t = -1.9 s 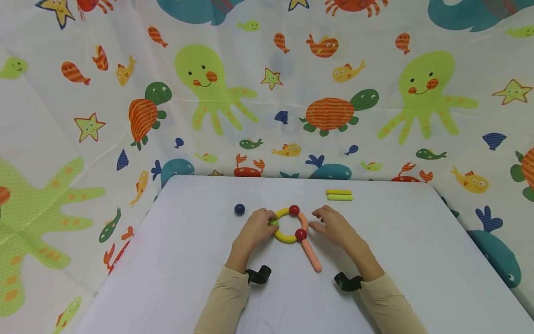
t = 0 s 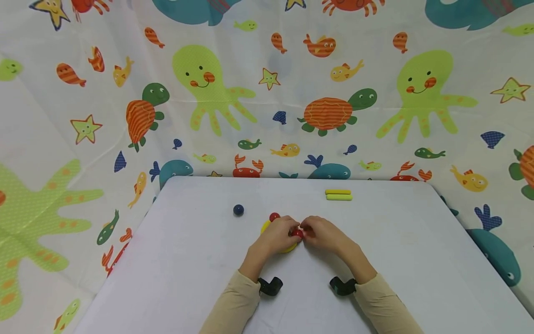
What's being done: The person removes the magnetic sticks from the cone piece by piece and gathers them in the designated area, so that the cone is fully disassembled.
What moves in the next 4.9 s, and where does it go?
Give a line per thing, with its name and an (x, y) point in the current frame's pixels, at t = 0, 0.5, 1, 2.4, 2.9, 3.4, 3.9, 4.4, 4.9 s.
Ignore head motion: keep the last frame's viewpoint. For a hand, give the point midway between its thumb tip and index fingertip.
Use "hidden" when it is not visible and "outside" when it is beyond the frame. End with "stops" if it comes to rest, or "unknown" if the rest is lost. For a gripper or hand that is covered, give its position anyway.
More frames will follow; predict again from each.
straight pink magnetic stick: (308, 236) (308, 236) (308, 235) (319, 230) (324, 221) (333, 208) (332, 205) stops
right hand: (297, 235) (298, 237) (299, 237) (313, 233) (319, 222) (329, 208) (329, 206) (328, 203) (328, 202)

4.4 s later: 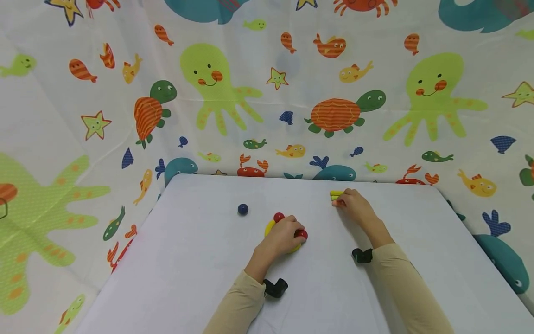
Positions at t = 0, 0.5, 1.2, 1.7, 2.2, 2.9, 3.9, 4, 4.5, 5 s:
curved pink magnetic stick: hidden hidden (295, 223) (294, 222) (296, 225) hidden hidden hidden hidden (323, 232)
red magnetic ball: (303, 235) (302, 235) (302, 235) (302, 236) (305, 240) (311, 250) (314, 248) (315, 247) (314, 243) (313, 237)
red magnetic ball: (279, 217) (279, 217) (279, 218) (279, 218) (284, 221) (293, 226) (288, 224) (286, 223) (273, 219) (266, 217)
green magnetic ball: hidden hidden (275, 246) (274, 244) (276, 248) (282, 252) (284, 253) (284, 252) (283, 245) (282, 240)
curved yellow magnetic stick: (296, 248) (297, 248) (290, 249) (290, 249) (293, 253) (297, 260) (301, 260) (302, 259) (299, 253) (298, 245)
curved yellow magnetic stick: (270, 226) (269, 227) hidden hidden hidden hidden hidden hidden (276, 240) (273, 236)
left hand: (300, 236) (301, 235) (288, 220) (278, 216) (282, 221) (291, 226) (286, 225) (283, 224) (269, 219) (263, 217)
right hand: (333, 204) (333, 203) (318, 207) (304, 216) (294, 222) (294, 230) (297, 229) (299, 228) (307, 224) (316, 220)

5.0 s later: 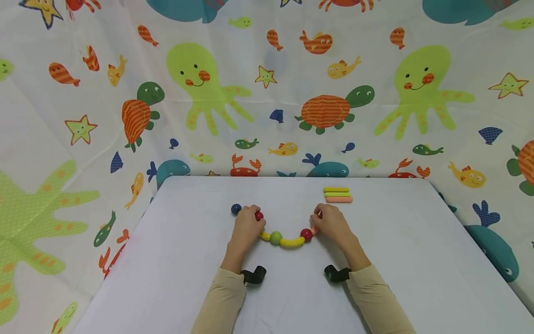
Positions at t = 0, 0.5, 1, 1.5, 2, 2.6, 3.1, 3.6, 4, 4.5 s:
red magnetic ball: (306, 235) (306, 229) (305, 225) (304, 224) (303, 224) stops
red magnetic ball: (259, 216) (254, 218) (251, 220) hidden hidden (245, 223) stops
green magnetic ball: (275, 238) (276, 234) (276, 227) (274, 226) (274, 226) hidden hidden (266, 232) stops
curved yellow magnetic stick: (292, 243) (292, 235) (290, 223) (289, 220) (290, 221) (290, 221) (296, 227) stops
curved yellow magnetic stick: (264, 236) (263, 236) (262, 233) (261, 233) (257, 232) (257, 232) (257, 232) (253, 235) stops
left hand: (256, 216) (251, 219) (244, 221) (243, 220) (251, 209) (290, 218) (298, 226) stops
right hand: (309, 218) (317, 219) (320, 220) (319, 219) (317, 211) (304, 224) (301, 227) (299, 230) (300, 231) (305, 227)

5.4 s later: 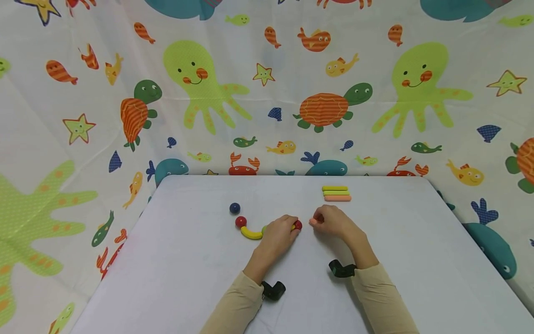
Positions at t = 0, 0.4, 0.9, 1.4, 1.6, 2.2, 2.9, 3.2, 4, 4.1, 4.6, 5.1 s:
curved pink magnetic stick: (314, 222) (325, 213) (346, 208) (358, 206) (360, 208) (361, 210) hidden hidden (363, 215) stops
curved yellow magnetic stick: (293, 227) (293, 227) (292, 227) (293, 228) (293, 227) (293, 228) (292, 229) (292, 230) (290, 239) (290, 239) (293, 239) (294, 237)
left hand: (294, 226) (294, 227) (294, 226) (294, 226) (294, 226) (294, 227) (294, 225) (288, 222) (287, 226) (288, 228) (289, 234) (291, 240)
right hand: (309, 223) (319, 214) (344, 208) (355, 208) (358, 209) (359, 211) (350, 200) (334, 202) (299, 225) (297, 227) (292, 233) (292, 234)

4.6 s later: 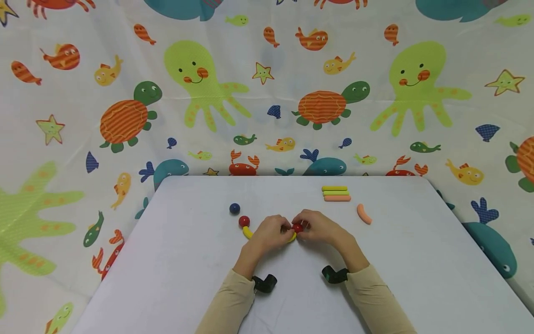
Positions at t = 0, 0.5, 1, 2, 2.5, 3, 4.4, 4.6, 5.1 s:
red magnetic ball: (298, 227) (299, 228) (299, 228) (307, 214) (328, 193) (347, 183) (356, 190) stops
right hand: (291, 232) (291, 233) (292, 232) (302, 217) (321, 195) (343, 185) (354, 192) (354, 192) (355, 186)

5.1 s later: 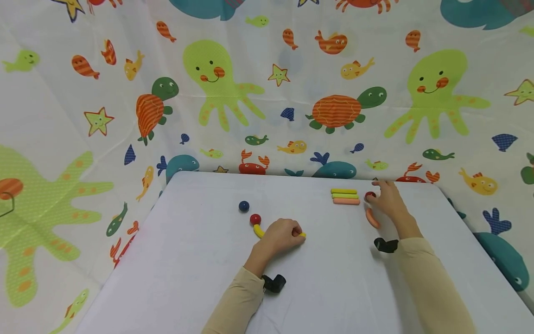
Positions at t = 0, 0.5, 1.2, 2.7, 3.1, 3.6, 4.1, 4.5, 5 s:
curved yellow magnetic stick: (301, 235) (301, 234) (295, 240) (306, 234) (307, 235) (306, 235) (309, 234) (312, 231) (313, 231)
left hand: (298, 238) (298, 238) (286, 230) (291, 234) stops
right hand: (367, 191) (349, 192) (324, 202) (296, 236) (296, 238) (296, 238) (299, 236) (303, 234) (306, 232)

